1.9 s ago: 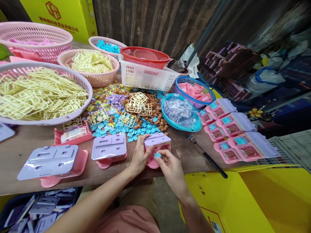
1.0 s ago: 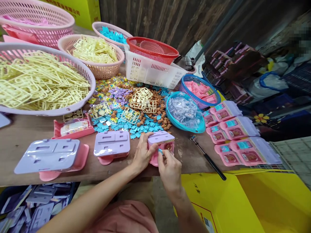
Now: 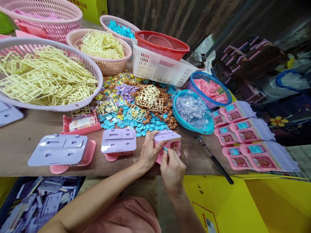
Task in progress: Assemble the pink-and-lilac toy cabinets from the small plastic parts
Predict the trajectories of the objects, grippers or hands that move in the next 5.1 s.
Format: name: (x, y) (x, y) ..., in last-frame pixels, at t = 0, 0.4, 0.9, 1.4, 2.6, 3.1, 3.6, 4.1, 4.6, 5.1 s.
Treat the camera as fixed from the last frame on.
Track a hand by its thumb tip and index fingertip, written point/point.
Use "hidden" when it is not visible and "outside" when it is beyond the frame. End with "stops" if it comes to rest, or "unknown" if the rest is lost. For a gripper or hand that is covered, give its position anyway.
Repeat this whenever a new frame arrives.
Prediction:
pink-and-lilac toy cabinet: (168, 144) (168, 143) (169, 144) (175, 155) (172, 156) stops
pink-and-lilac toy cabinet: (119, 143) (119, 143) (119, 143) (119, 143) (121, 137) (123, 137) (124, 135) (124, 133) (124, 133) (127, 143)
left hand: (161, 140)/(160, 133) (162, 141)/(161, 133) (163, 144)/(161, 134) (165, 171)/(171, 153) (107, 135)/(112, 127) (107, 134)/(112, 126) (108, 135)/(112, 129) (110, 133)/(112, 128) (110, 133)/(113, 128) (121, 152)/(120, 137)
right hand: (166, 151)/(162, 152) (165, 151)/(160, 152) (164, 153)/(161, 156) (166, 128)/(163, 125) (125, 146)/(127, 152) (122, 143)/(121, 147) (122, 144)/(121, 148) (122, 143)/(122, 147) (122, 144)/(120, 148) (151, 128)/(147, 127)

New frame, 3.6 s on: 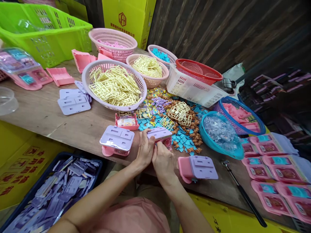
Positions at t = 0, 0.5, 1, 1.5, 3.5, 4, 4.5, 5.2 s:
pink-and-lilac toy cabinet: (199, 169) (199, 169) (199, 169) (199, 169) (199, 169) (199, 169) (199, 169) (189, 167)
pink-and-lilac toy cabinet: (159, 138) (160, 137) (160, 137) (161, 146) stops
pink-and-lilac toy cabinet: (117, 140) (117, 140) (117, 140) (117, 140) (122, 138) (124, 138) (122, 139) (116, 141)
left hand: (152, 135)/(151, 131) (152, 134)/(152, 131) (152, 134)/(152, 131) (157, 152)/(157, 139) unknown
right hand: (157, 145)/(154, 149) (158, 145)/(155, 148) (158, 145)/(154, 148) (180, 138)/(176, 137) (119, 148)/(116, 153) (120, 148)/(117, 153) (121, 152)/(119, 148) (201, 155)/(200, 148)

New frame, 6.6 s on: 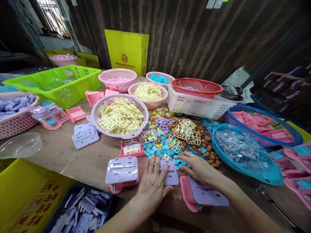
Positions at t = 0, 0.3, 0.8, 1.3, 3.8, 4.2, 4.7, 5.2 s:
pink-and-lilac toy cabinet: (165, 174) (165, 173) (158, 176) (158, 173) stops
handful of blue plastic parts: hidden hidden hidden hidden (207, 119) (177, 139) hidden hidden
left hand: (173, 187)/(168, 164) (167, 182)/(167, 164) (186, 190)/(192, 173) (171, 150)/(178, 139) (181, 128)/(179, 127) (169, 140)/(173, 128) (169, 139)/(175, 128) (182, 152)/(188, 149)
right hand: (181, 166)/(175, 160) (185, 162)/(180, 157) (204, 123)/(205, 120) unknown

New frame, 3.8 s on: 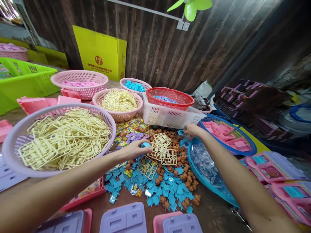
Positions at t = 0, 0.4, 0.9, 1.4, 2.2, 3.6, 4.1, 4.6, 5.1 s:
blue plastic toy door: hidden hidden hidden hidden (165, 171) outside outside outside outside
handful of blue plastic parts: (182, 133) (151, 161) hidden hidden hidden hidden hidden hidden hidden
left hand: (153, 150)/(152, 146) (141, 162)/(146, 146) (140, 163)/(148, 147) (155, 182)/(162, 175) (157, 168)/(156, 158) outside/(167, 215) outside/(168, 213) outside/(170, 218) outside/(170, 220)
right hand: (178, 131)/(179, 130) (156, 160)/(152, 159) (176, 135)/(177, 137) unknown

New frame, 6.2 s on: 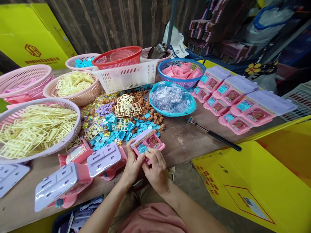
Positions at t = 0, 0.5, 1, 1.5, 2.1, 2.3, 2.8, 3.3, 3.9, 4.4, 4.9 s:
pink-and-lilac toy cabinet: (147, 145) (147, 147) (152, 146) (156, 145) stops
pink-and-lilac toy cabinet: (106, 162) (106, 162) (106, 162) (106, 162) (106, 162) (106, 162) (106, 161) (110, 162) (111, 159) stops
blue plastic toy door: (142, 150) (144, 150) (153, 154) (160, 156) stops
blue plastic toy door: hidden hidden hidden hidden (109, 147) (108, 160) (118, 158) (113, 167) (110, 164) stops
left hand: (142, 152)/(136, 140) (145, 153)/(137, 141) (153, 158)/(144, 143) (154, 168)/(154, 153) (98, 160)/(98, 151) (96, 162)/(98, 162) (104, 172)/(103, 155) (99, 160)/(101, 154) (95, 163)/(103, 157) (100, 163)/(103, 156) (111, 168)/(103, 155)
right hand: (145, 157)/(142, 153) (146, 146)/(153, 130) (154, 150)/(160, 134) (152, 127)/(150, 120) (108, 146)/(113, 150) (100, 157)/(106, 160) (112, 167)/(112, 154) (109, 176)/(112, 165) (106, 173)/(105, 161) (108, 172)/(104, 164) (110, 172)/(108, 170)

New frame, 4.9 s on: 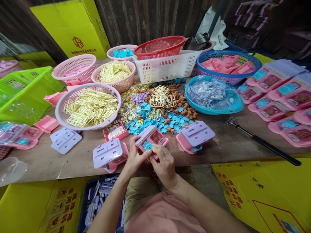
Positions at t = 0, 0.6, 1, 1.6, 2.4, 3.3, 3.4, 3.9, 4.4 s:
pink-and-lilac toy cabinet: (110, 155) (110, 155) (110, 155) (110, 155) (110, 155) (110, 155) (110, 155) (109, 156) (117, 150)
blue plastic toy door: (147, 146) (148, 146) (148, 146) (148, 145) (154, 153) stops
blue plastic toy door: hidden hidden hidden hidden hidden hidden (145, 116) (117, 153) (113, 161)
left hand: (150, 150)/(141, 138) (152, 152)/(141, 137) (152, 150)/(141, 137) (151, 148)/(143, 137) (148, 138)/(151, 124) (149, 110)/(147, 114) (146, 113)/(144, 122) (100, 167)/(102, 147) (106, 159)/(105, 147)
right hand: (151, 153)/(149, 150) (151, 153)/(151, 150) (155, 149)/(156, 140) (151, 141)/(157, 129) (166, 122)/(163, 124) (156, 128)/(154, 123) (148, 131)/(144, 121) (118, 156)/(114, 150) (114, 166)/(115, 157)

